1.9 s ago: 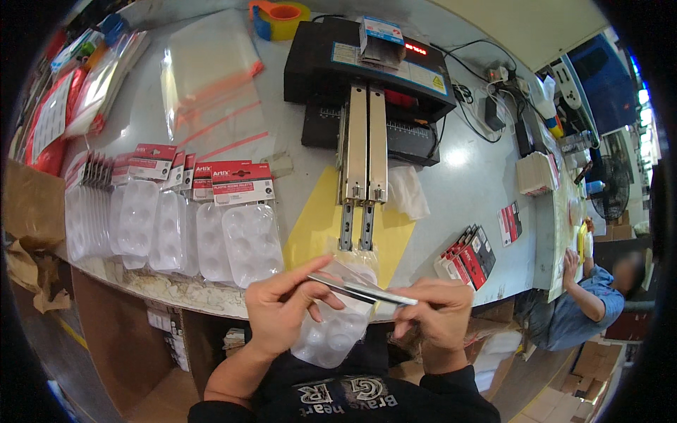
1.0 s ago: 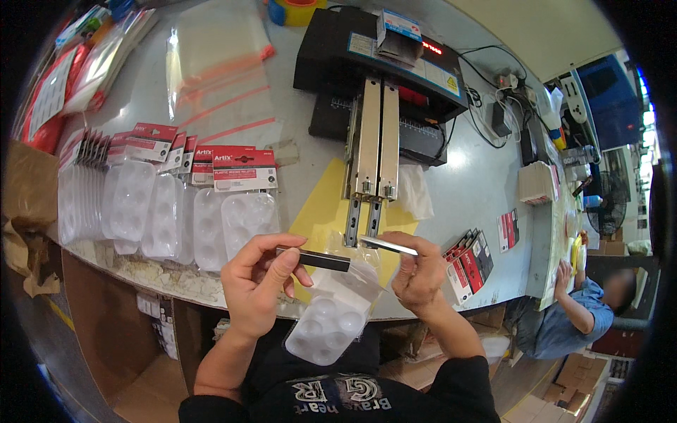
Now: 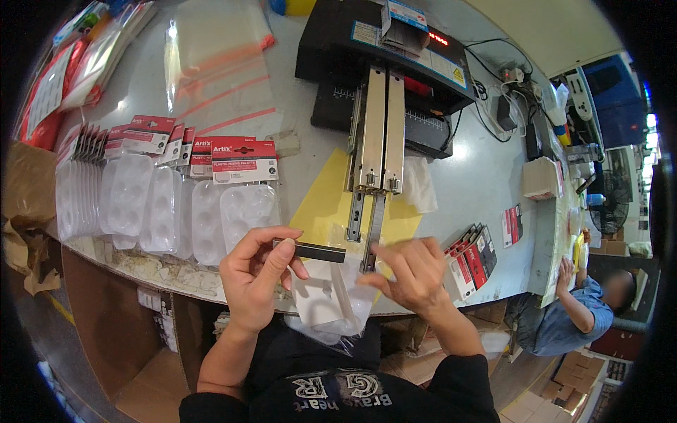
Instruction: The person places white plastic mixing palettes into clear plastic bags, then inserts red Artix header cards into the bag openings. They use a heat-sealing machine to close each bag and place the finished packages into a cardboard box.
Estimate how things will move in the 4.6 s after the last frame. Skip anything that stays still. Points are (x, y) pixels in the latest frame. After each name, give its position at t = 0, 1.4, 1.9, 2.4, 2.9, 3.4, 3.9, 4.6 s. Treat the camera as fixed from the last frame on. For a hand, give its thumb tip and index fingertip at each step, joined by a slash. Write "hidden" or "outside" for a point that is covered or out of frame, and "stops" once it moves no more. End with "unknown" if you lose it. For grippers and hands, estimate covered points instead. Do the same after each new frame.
strip of metal staples: (311, 251) (371, 218) (353, 229) (356, 204) hidden hidden hidden hidden
metal stapler magazine rail: (373, 234) (373, 236) (373, 236) (370, 233) (383, 193) hidden hidden hidden
metal stapler magazine rail: (354, 217) (354, 222) (351, 237) (354, 210) (361, 190) hidden hidden hidden
red Artix header card: (320, 293) (266, 275) (266, 275) (266, 275) (266, 275) (294, 297) (283, 297) (293, 389)
bagged white mixing palette: (333, 336) hidden hidden hidden hidden hidden hidden (392, 360)
left hand: (288, 243)/(296, 232) (354, 240)/(340, 229) (338, 293)/(328, 259) (343, 223)/(345, 214) (330, 220)/(324, 198) (284, 294)/(288, 256) (281, 298)/(279, 260) (302, 376)/(304, 372)
right hand: (370, 268)/(383, 250) (370, 228)/(377, 211) (347, 278)/(362, 238) (361, 276)/(367, 261) (379, 201)/(413, 185) (366, 336)/(376, 318) (304, 256)/(313, 239) (403, 362)/(405, 348)

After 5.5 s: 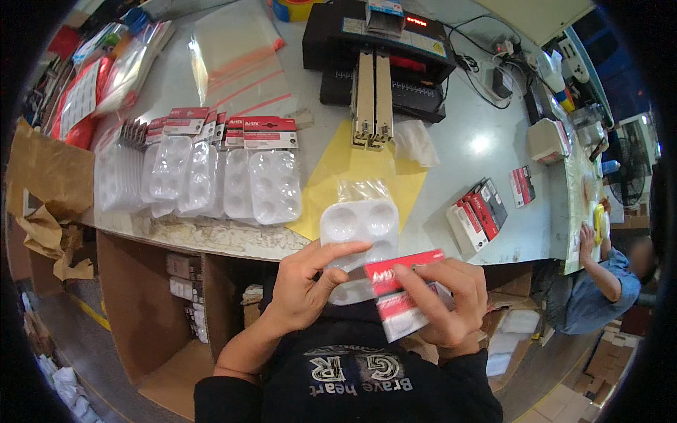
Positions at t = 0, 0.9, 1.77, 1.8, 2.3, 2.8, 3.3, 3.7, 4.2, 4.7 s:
red Artix header card: (407, 291) (461, 267) (391, 214) (389, 214) (380, 209) (357, 199) (353, 139) (289, 135) (249, 122) (249, 122)
bagged white mixing palette: (428, 299) (371, 279) (363, 267) (363, 268) (357, 257) (350, 254) (355, 198) (298, 201) (242, 175) (242, 175)
bagged white mixing palette: (359, 238) (359, 238) (359, 238) (359, 238) (359, 238) (359, 238) (359, 238) (359, 238) (370, 233) (374, 244)
red Artix header card: hidden hidden hidden hidden hidden hidden hidden hidden (474, 223) (442, 216)
stack of red Artix header cards: (477, 216) (477, 216) (477, 216) (477, 216) (477, 216) (477, 216) (477, 216) (477, 216) (476, 213) (472, 181)
left hand: (353, 269)/(363, 250) (357, 276)/(355, 245) (361, 247)/(363, 245) (360, 248)/(363, 245) (336, 229)/(342, 229) (315, 218)/(321, 225) (326, 153)/(328, 168) (277, 144)/(274, 152) (341, 212)/(331, 209) (360, 222)/(364, 219)
right hand: (400, 291)/(391, 266) (438, 276)/(456, 235) (393, 219)/(391, 205) (392, 220)/(389, 205) (397, 210)/(399, 190) (395, 231)/(391, 235) (392, 162)/(386, 169) (467, 182)/(461, 190) (466, 236)/(497, 194) (429, 231)/(438, 200)

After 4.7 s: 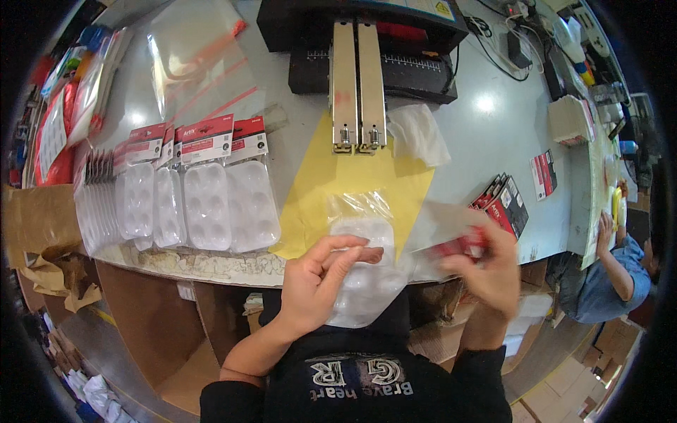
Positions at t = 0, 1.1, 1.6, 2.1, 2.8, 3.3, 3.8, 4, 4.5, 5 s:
bagged white mixing palette: (365, 290) (341, 274) (341, 247) (350, 251) (345, 216) (296, 219) (205, 211) stops
red Artix header card: (453, 238) (346, 208) (343, 174) (347, 174) (338, 139) (323, 152) (210, 144) stops
bagged white mixing palette: (363, 235) (363, 235) (363, 235) (363, 235) (363, 235) (363, 235) (363, 235) (368, 261) (354, 275) (350, 277)
red Artix header card: hidden hidden hidden hidden hidden (489, 228) (493, 220) (493, 223) (384, 209) (377, 222)
left hand: (350, 254)/(355, 246) (298, 229)/(309, 229) (304, 186)/(314, 201) (306, 189)/(317, 195) (305, 159)/(309, 171) (262, 167)/(243, 155) (205, 162)/(189, 165) (325, 223)/(314, 222) (340, 242)/(337, 233) (346, 241)/(344, 240)
right hand: (435, 258)/(449, 216) (393, 240)/(386, 243) (387, 197)/(382, 206) (396, 197)/(389, 198) (388, 166)/(383, 167) (480, 234)/(519, 196) (474, 242)/(515, 197) (479, 242)/(511, 205) (375, 233)/(386, 194) (374, 238)/(385, 205)

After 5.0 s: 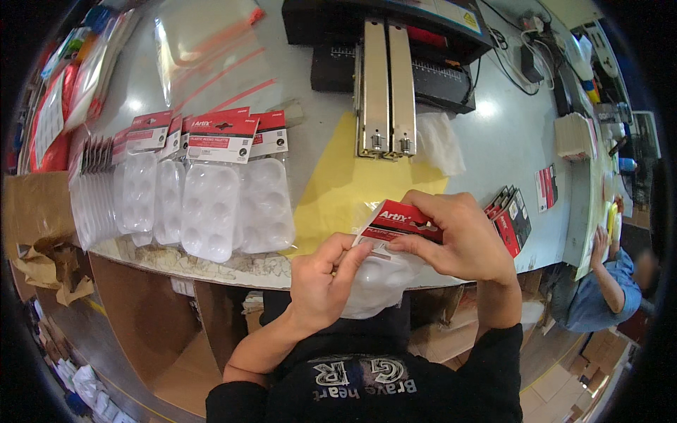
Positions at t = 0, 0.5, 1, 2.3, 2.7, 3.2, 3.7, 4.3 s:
bagged white mixing palette: (372, 286) (370, 271) (367, 232) (211, 214) stops
red Artix header card: (400, 231) (368, 204) (360, 155) (190, 147) stops
bagged white mixing palette: hidden (400, 279) (400, 279) (384, 274) (389, 276) (394, 276) (377, 281) (387, 288)
left hand: (363, 247)/(361, 245) (325, 221)/(334, 225) (324, 169)/(327, 186) (362, 235)/(347, 225) (371, 238)/(355, 228) (365, 238)/(355, 235) (339, 237)/(330, 239) (357, 249)/(354, 239)
right hand: (394, 246)/(406, 213) (411, 235)/(403, 238) (404, 185)/(397, 193) (475, 248)/(523, 201) (477, 247)/(523, 204) (496, 238)/(524, 207) (488, 244)/(523, 203) (487, 245)/(523, 207)

